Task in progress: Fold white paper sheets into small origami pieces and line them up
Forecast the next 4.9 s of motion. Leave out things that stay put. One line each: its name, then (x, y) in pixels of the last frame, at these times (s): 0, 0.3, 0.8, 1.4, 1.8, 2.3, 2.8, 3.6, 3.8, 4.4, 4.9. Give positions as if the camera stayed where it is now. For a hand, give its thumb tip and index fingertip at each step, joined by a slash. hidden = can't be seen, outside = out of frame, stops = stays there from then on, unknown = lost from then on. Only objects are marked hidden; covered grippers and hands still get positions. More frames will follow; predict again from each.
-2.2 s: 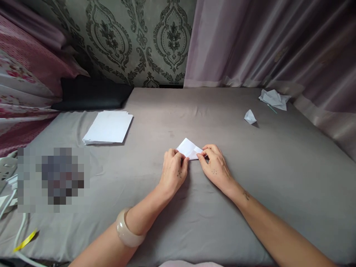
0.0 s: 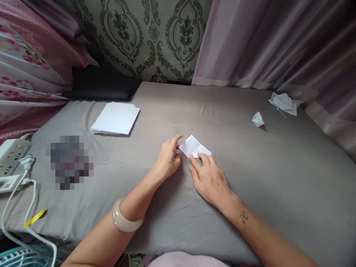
left hand: (177, 154)/(185, 141) (177, 151)/(190, 149) (175, 156)/(189, 153) (179, 158)/(191, 155) (187, 157)/(193, 157) (197, 161)/(197, 162) (196, 155)/(194, 157) (194, 153)/(189, 154) (192, 153)/(189, 155) (192, 151)/(188, 154) (202, 169)/(196, 157)
right hand: (192, 168)/(189, 156) (192, 169)/(190, 156) (199, 160)/(194, 151) (202, 156)/(193, 152) (203, 154)/(195, 152) (209, 162)/(197, 161) (212, 164)/(199, 162) (212, 165)/(197, 164) (210, 165)/(197, 164) (209, 165)/(197, 167) (208, 163)/(195, 161)

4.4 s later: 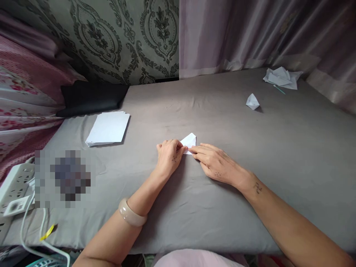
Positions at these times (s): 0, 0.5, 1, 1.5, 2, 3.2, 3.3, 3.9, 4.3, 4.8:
left hand: (186, 147)/(182, 151) (196, 165)/(190, 152) (180, 159)/(175, 151) (187, 152)/(188, 152) (199, 162)/(194, 158) (194, 156)/(190, 137) (194, 156)/(189, 137) (195, 156)/(190, 136) (195, 156)/(191, 136) (184, 146)/(184, 144)
right hand: (203, 159)/(191, 162) (202, 157)/(188, 157) (202, 157)/(186, 152) (198, 151)/(188, 154) (197, 141)/(190, 143) (199, 145)/(193, 140) (199, 145)/(193, 139) (199, 146)/(192, 140) (198, 146)/(190, 140) (193, 144)/(191, 144)

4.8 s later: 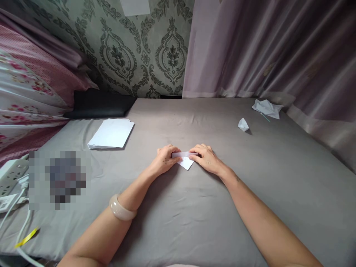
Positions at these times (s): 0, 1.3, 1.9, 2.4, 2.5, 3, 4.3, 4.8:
white paper origami piece: (186, 159) (185, 157) (187, 159) (187, 161) (188, 162) (191, 153) (187, 156) (187, 155)
left hand: (182, 157)/(181, 156) (182, 171)/(182, 165) (180, 160)/(176, 163) (181, 159)/(180, 159) (182, 159)/(180, 160) (183, 154)/(184, 155) (177, 157)/(176, 161) (177, 158)/(176, 161)
right hand: (190, 156)/(188, 156) (190, 167)/(184, 156) (194, 159)/(194, 162) (194, 158)/(187, 147) (194, 159)/(188, 147) (202, 153)/(194, 154) (197, 156)/(200, 162) (197, 156)/(201, 162)

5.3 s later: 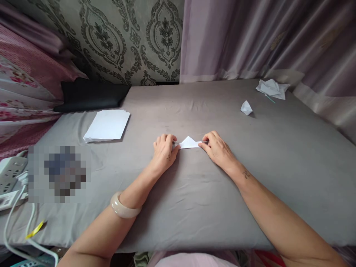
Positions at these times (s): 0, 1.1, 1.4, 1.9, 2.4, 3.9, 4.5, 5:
white paper origami piece: (189, 143) (190, 144) (200, 145) (203, 150) (205, 150) (205, 157) (209, 155) (209, 160)
left hand: (177, 146)/(177, 143) (178, 153)/(176, 154) (197, 149)/(194, 146) (202, 141)/(203, 148) (204, 144)/(206, 146) (204, 143)/(207, 139) (210, 147)/(211, 143) (209, 146)/(212, 143)
right hand: (200, 144)/(202, 142) (202, 152)/(201, 148) (207, 149)/(202, 147) (212, 144)/(216, 140) (209, 148)/(211, 147) (205, 144)/(200, 143) (212, 141)/(208, 141) (210, 143)/(204, 146)

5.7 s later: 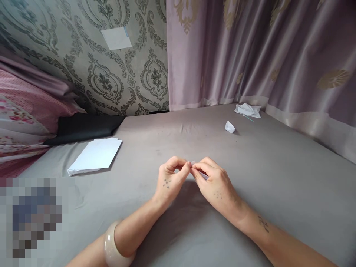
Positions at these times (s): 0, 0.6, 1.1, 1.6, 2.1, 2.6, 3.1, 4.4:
white paper origami piece: (194, 166) (194, 180) (196, 180) (192, 183) (191, 184) (184, 184) (191, 183) (187, 173)
left hand: (192, 163)/(191, 171) (194, 162)/(197, 165) (193, 162)/(194, 165) (190, 164)/(188, 171) (190, 162)/(188, 171) (188, 161)/(185, 168) (192, 162)/(190, 168) (184, 157)/(183, 162)
right hand: (193, 168)/(190, 174) (195, 163)/(194, 173) (194, 162)/(193, 165) (193, 166)/(191, 166) (197, 169)/(187, 165) (193, 173)/(184, 169) (191, 163)/(187, 169) (204, 170)/(192, 159)

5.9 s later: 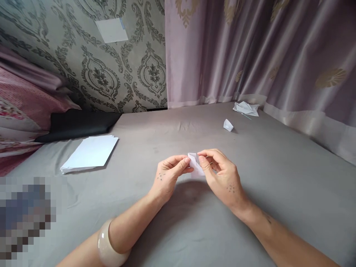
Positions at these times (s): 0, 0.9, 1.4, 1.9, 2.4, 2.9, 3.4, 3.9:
white paper origami piece: (195, 164) (197, 172) (196, 171) (196, 173) (194, 175) (191, 177) stops
right hand: (202, 159)/(198, 157) (198, 163)/(194, 164) (200, 164)/(192, 164) (203, 168)/(189, 165) (196, 164)/(194, 167) (198, 165)/(190, 164) (194, 164)/(189, 161) (192, 163)/(188, 159)

